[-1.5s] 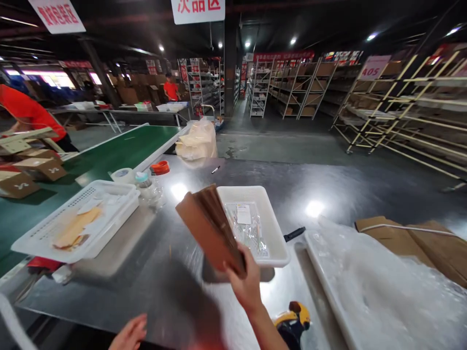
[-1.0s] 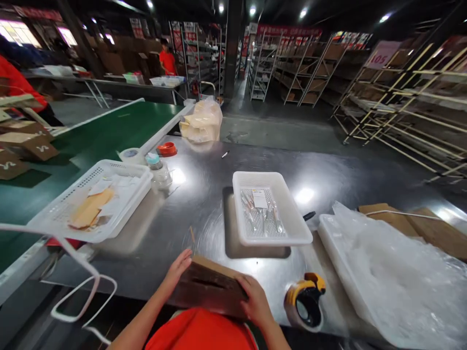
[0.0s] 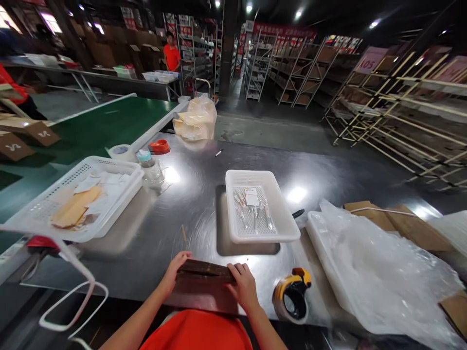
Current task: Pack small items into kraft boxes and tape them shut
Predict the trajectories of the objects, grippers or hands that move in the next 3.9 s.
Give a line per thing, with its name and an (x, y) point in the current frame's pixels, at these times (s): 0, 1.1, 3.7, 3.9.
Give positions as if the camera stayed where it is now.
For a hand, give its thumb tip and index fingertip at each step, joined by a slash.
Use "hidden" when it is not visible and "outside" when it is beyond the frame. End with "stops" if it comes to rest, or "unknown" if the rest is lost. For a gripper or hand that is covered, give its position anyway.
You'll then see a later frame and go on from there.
stack of flat kraft boxes: (207, 275) (189, 280) hidden (142, 234)
left hand: (188, 258)/(193, 260) (170, 266)/(171, 265) unknown
right hand: (231, 285)/(225, 268) (216, 264)/(224, 254) (245, 222)/(245, 221) (240, 222)/(242, 224)

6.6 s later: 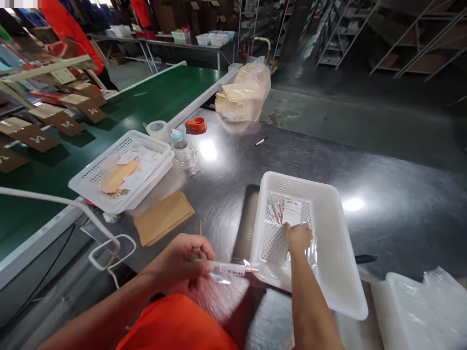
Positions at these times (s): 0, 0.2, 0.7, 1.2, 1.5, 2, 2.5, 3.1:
white barcode order slip: (292, 211) (292, 211) (289, 211) (293, 227) (288, 248) (281, 258) (230, 252) (228, 239)
wrapped pen with barcode label: (225, 267) (228, 263) (226, 263) (219, 273) (208, 292) (185, 313) (181, 293) (251, 294)
left hand: (218, 268)/(210, 266) (222, 263)/(214, 261) (221, 262)/(213, 261) (212, 276)/(204, 269) (199, 295)/(194, 285) (170, 318)/(171, 305) (166, 300)/(168, 290) (207, 311)/(211, 295)
right hand: (288, 223)/(302, 224) (286, 222)/(301, 225) (285, 225)/(302, 222) (297, 246)/(305, 242) (295, 283)/(305, 271) (287, 308)/(300, 288) (233, 284)/(240, 271) (255, 282)/(247, 285)

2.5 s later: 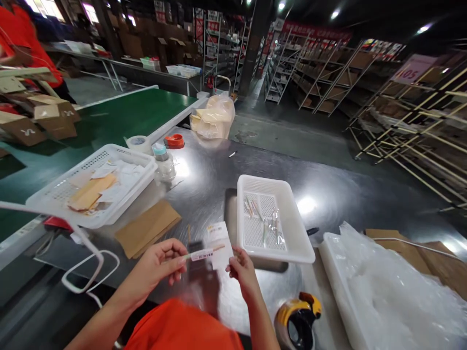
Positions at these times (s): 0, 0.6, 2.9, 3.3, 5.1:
white barcode order slip: (220, 245) (218, 233) stops
wrapped pen with barcode label: (197, 255) (245, 255) hidden hidden hidden
left hand: (189, 258)/(184, 258) (215, 270)/(214, 267) unknown
right hand: (229, 257)/(232, 251) (246, 244)/(240, 252) (369, 299)/(377, 295) (375, 282)/(376, 276) unknown

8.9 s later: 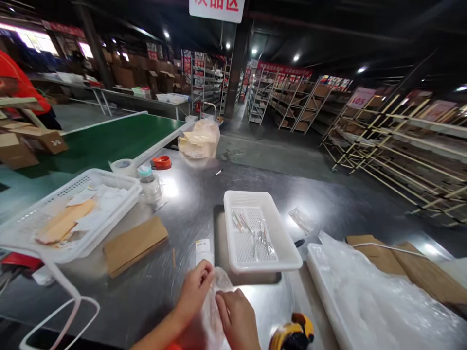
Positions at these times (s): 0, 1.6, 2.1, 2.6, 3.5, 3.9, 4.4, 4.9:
bubble wrap pouch: (216, 303) (205, 239) stops
bubble wrap pouch: (301, 221) (297, 217) (257, 255) (168, 238) (203, 238) (218, 257) (212, 317) (206, 288)
pen in clear wrapper: hidden hidden hidden hidden (220, 270) (224, 286) hidden hidden
left hand: (214, 269)/(211, 279) (258, 229)/(258, 230) unknown
right hand: (221, 295)/(215, 300) (301, 233)/(303, 238) (277, 265)/(278, 264) (247, 246)/(248, 247) (228, 294)/(223, 281) (235, 308)/(229, 293) (219, 297)/(212, 306) (227, 300)/(218, 302)

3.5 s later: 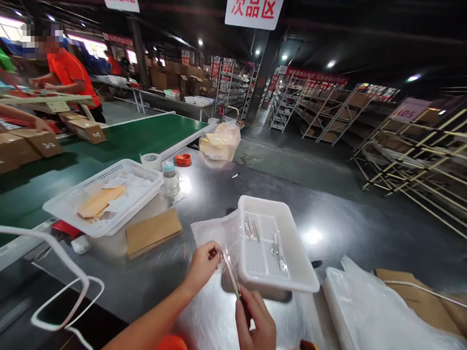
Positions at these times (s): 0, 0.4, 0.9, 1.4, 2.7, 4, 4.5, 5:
bubble wrap pouch: (217, 238) (229, 260) (219, 320) (214, 289) (202, 232) (196, 230) stops
bubble wrap pouch: hidden hidden hidden hidden hidden (241, 295) (189, 237) (212, 259)
pen in clear wrapper: (231, 274) (232, 291) hidden hidden hidden hidden hidden hidden
left hand: (222, 256)/(220, 260) (228, 270)/(227, 277) (230, 294)/(231, 301) (212, 266)/(213, 267) (213, 260)/(215, 259) (236, 276)/(226, 275) (202, 250)/(197, 261) (211, 254)/(203, 258)
right hand: (238, 301)/(233, 285) (242, 317)/(236, 300) (227, 301)/(217, 308) (236, 307)/(226, 306) (334, 299)/(333, 299) (284, 278)/(281, 274) (266, 254)/(264, 252) unknown

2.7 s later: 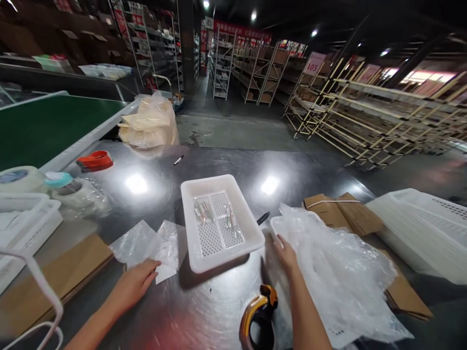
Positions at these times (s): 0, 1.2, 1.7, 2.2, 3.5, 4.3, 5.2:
bubble wrap pouch: hidden (173, 312) (88, 278) (147, 276) (166, 283) (167, 301) (138, 240)
left hand: (156, 272)/(161, 267) (154, 303)/(148, 302) (116, 283)/(113, 299) (142, 274)/(135, 281) (163, 283)/(164, 290) (155, 294)/(151, 299) (138, 242)/(140, 244)
right hand: (278, 240)/(277, 239) (221, 263)/(222, 255) (219, 231)/(217, 229) unknown

